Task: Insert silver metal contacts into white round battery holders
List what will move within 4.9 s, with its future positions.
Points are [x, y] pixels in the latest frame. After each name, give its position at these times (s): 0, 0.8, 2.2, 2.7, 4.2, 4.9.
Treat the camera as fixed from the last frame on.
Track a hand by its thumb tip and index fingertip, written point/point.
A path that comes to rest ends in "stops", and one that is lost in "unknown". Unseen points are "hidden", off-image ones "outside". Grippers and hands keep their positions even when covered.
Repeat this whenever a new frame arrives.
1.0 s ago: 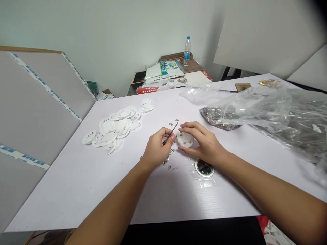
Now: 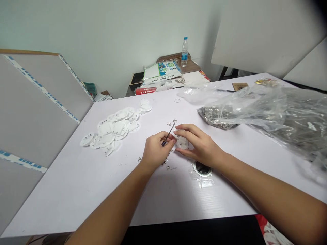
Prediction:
left hand: [176, 140]/[174, 140] [176, 141]/[174, 144] [176, 144]/[172, 145] [176, 148]/[169, 149] [176, 148]/[168, 149] [178, 145]/[172, 148]
right hand: [179, 149]/[174, 135] [179, 148]/[173, 136] [178, 156]/[177, 136] [178, 163]/[180, 135] [179, 162]/[180, 136] [180, 156]/[175, 138]

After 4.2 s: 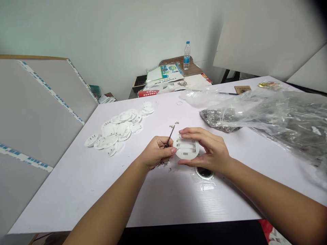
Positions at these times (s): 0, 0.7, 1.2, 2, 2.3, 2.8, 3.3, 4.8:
small black screwdriver: [170, 136] [171, 137] [174, 146] [175, 147] [178, 148] stops
left hand: [178, 150]/[171, 151] [180, 147]/[175, 150] [171, 148]/[179, 147] [169, 149]/[175, 153] [170, 150]/[171, 155] [168, 150]/[178, 151] stops
right hand: [181, 164]/[183, 138] [182, 157]/[177, 140] [185, 153]/[180, 136] [185, 154]/[180, 138] stops

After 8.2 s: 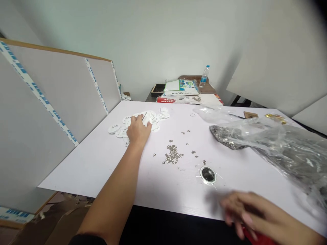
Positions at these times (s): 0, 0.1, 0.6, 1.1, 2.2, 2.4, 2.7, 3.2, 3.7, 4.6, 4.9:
small black screwdriver: [144, 116] [155, 120] [177, 132] [183, 127] [171, 132] [173, 135] [171, 134] [172, 135] [174, 135] stops
white round battery holder: [146, 120] [158, 122] [204, 132] [205, 130] [190, 141] [190, 142] [187, 144] [187, 144] [188, 145] [188, 146] [192, 145]
left hand: [149, 123]/[144, 117] [163, 124]/[159, 117] [179, 136]/[181, 133] [184, 131]/[183, 132] [183, 137]/[181, 137] [184, 139]/[182, 139] [183, 138]/[180, 138] [184, 139]/[180, 139] [186, 140]/[182, 138] [184, 140]/[179, 141] [186, 140]/[182, 141]
right hand: [239, 215]/[223, 210] [220, 171]/[206, 166] [200, 129]/[198, 124] [197, 131]/[201, 127] [191, 139]/[192, 140] [191, 142]/[192, 142] [189, 144]/[189, 143] [188, 146]/[191, 144] [188, 144]/[191, 145] [186, 150]/[189, 144] [183, 154]/[187, 134]

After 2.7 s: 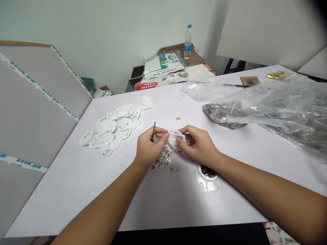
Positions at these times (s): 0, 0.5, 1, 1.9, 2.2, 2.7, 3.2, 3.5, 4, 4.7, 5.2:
small black screwdriver: [153, 132] [154, 133] [156, 133] [154, 132] [156, 132] [173, 143] stops
white round battery holder: [176, 140] [176, 141] [176, 142] [176, 144] [181, 142] [184, 144] stops
left hand: [169, 135]/[166, 134] [171, 135]/[167, 135] [173, 136]/[168, 134] [170, 138]/[165, 139] [173, 137]/[169, 138] [166, 143]/[174, 142] [165, 143]/[175, 141] [161, 144]/[175, 142] [160, 144]/[175, 142] [160, 145]/[172, 146] [160, 146]/[170, 147]
right hand: [178, 140]/[178, 138] [177, 143]/[180, 140] [176, 143]/[180, 141] [174, 152]/[177, 142] [172, 158]/[172, 129] [182, 153]/[179, 139] stops

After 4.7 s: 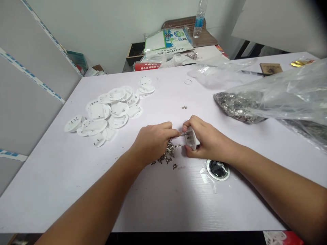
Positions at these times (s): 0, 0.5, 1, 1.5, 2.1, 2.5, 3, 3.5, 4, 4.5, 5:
small black screwdriver: [180, 133] [180, 133] [181, 132] [182, 132] [182, 136] [183, 139] [183, 137] [183, 138] [182, 133] [183, 132] [172, 132]
white round battery holder: [192, 137] [191, 137] [191, 137] [192, 137] [192, 136] [192, 137] [192, 137] [192, 137] [192, 138] [192, 137] [191, 131]
left hand: [162, 137]/[176, 138] [162, 138]/[174, 140] [164, 138]/[174, 141] [167, 137]/[175, 141] [165, 138]/[180, 138] [168, 139]/[181, 141] [168, 141]/[179, 143] [168, 143]/[177, 145] [171, 137]/[180, 139] [171, 137]/[177, 143] [184, 137]/[183, 134]
right hand: [188, 147]/[185, 133] [187, 147]/[186, 134] [187, 147]/[187, 132] [187, 147]/[186, 132] [188, 147]/[187, 133] [187, 147]/[187, 133] [187, 147]/[187, 133] [187, 147]/[187, 133] [187, 146]/[186, 133] [187, 146]/[186, 133] [202, 115]/[186, 128]

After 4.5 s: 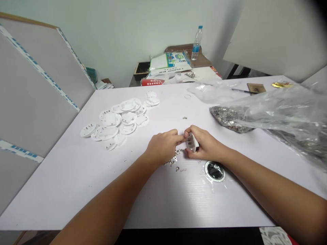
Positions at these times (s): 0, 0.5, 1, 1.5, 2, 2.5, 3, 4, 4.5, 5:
small black screwdriver: [184, 139] [176, 137] [174, 137] [173, 139] [178, 140] [184, 137] [177, 133] [170, 131] stops
white round battery holder: [192, 142] [192, 136] [193, 134] [194, 133] [202, 127] [197, 127] [202, 126] [190, 140] [190, 142] [190, 144]
left hand: [175, 143]/[179, 148] [185, 142]/[185, 140] [191, 143]/[187, 145] [186, 141]/[183, 141] [181, 148]/[182, 146] [176, 149]/[179, 152] [176, 138]/[182, 141] [181, 135]/[179, 137] [185, 136]/[179, 136] [181, 138]/[178, 138]
right hand: [188, 151]/[187, 139] [199, 124]/[187, 134] [195, 130]/[189, 138] [193, 135]/[190, 137] [198, 125]/[200, 120] [192, 136]/[197, 118] [194, 135]/[203, 116] [185, 151]/[188, 131] [185, 152]/[189, 133] [186, 155]/[188, 135]

